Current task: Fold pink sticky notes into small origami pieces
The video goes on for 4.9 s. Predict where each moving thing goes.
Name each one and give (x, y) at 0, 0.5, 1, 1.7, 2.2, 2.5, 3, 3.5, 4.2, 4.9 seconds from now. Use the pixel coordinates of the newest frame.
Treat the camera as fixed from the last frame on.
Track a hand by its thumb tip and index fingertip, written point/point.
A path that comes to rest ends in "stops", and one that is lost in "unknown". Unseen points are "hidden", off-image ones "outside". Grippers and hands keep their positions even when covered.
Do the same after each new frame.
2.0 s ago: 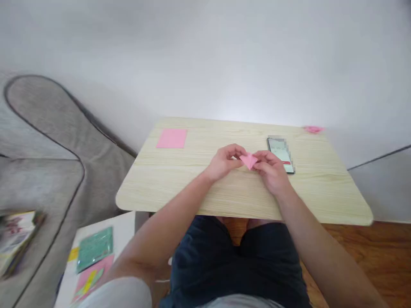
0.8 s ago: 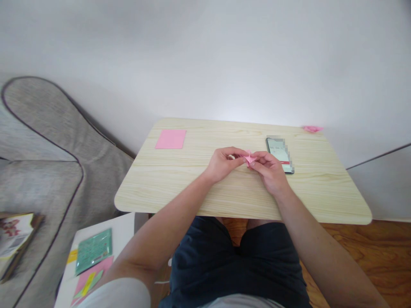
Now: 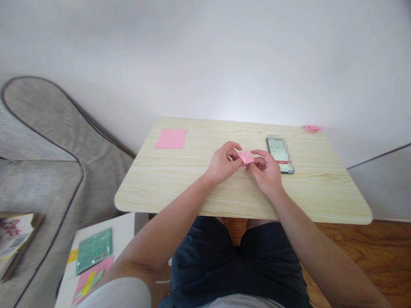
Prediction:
folded pink paper origami: (246, 157) (243, 159) (245, 161) (252, 155) (248, 156) (250, 160) (249, 163) (246, 167) (246, 168) (249, 163)
left hand: (245, 160)/(242, 152) (241, 160)/(241, 156) (245, 158)/(244, 154) (249, 159)/(242, 157) (242, 157)/(244, 154) (246, 158)/(245, 154) (249, 158)/(246, 157) (247, 159)/(245, 159) stops
right hand: (247, 162)/(251, 153) (246, 163)/(249, 161) (246, 162)/(250, 163) (251, 156)/(258, 159) (247, 161)/(258, 143) (249, 157)/(247, 155) (251, 156)/(249, 156) (246, 161)/(247, 160) (246, 161)/(246, 162) (251, 158)/(256, 156)

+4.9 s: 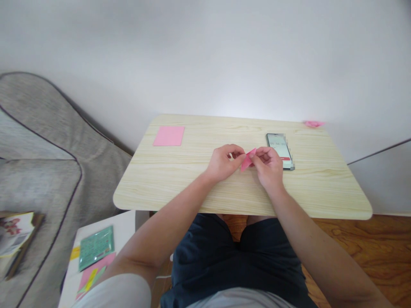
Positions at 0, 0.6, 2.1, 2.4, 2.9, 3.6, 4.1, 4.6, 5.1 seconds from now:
right hand: (251, 154)/(256, 153) (252, 156)/(257, 151) (248, 157)/(245, 157) (249, 157)/(248, 158) (249, 157)/(246, 155) (249, 158)/(246, 154) (248, 160)/(246, 159) (249, 159)/(245, 160) (249, 158)/(250, 157)

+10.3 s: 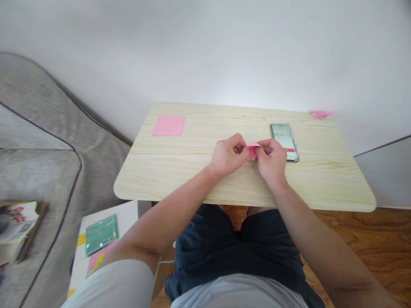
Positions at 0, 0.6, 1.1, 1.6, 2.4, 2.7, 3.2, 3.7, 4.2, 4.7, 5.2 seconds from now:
left hand: (248, 149)/(245, 152) (248, 148)/(243, 151) (250, 147)/(246, 150) (247, 148)/(249, 148) (248, 150)/(249, 150) (250, 150)/(250, 150) (247, 147)/(248, 146) (242, 144)/(248, 141) (241, 145)/(248, 143) (244, 145)/(247, 144) (246, 144)/(242, 139)
right hand: (256, 147)/(256, 146) (262, 147)/(259, 144) (255, 147)/(255, 143) (254, 147)/(255, 145) (257, 144)/(256, 146) (258, 146)/(254, 142) (254, 144)/(255, 139) (257, 143)/(256, 145) (262, 137)/(254, 142) (255, 141)/(256, 144) (257, 141)/(255, 144)

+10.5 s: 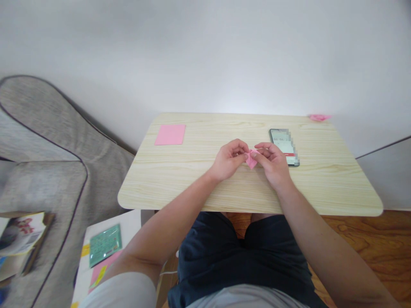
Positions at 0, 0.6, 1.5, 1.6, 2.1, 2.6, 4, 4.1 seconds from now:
folded pink paper origami: (251, 158) (251, 156) (252, 155) (252, 155) (251, 153) (250, 154) (249, 171) (250, 170)
left hand: (251, 157)/(247, 154) (250, 159)/(249, 152) (251, 153)/(248, 152) (252, 154)/(249, 152) (253, 151)/(248, 152) (251, 152)/(250, 150) (243, 178)/(251, 178) (243, 179)/(251, 177)
right hand: (252, 153)/(256, 147) (255, 154)/(255, 151) (255, 154)/(252, 152) (255, 153)/(253, 152) (255, 152)/(253, 153) (252, 155)/(252, 150) (254, 177)/(249, 175) (255, 175)/(250, 173)

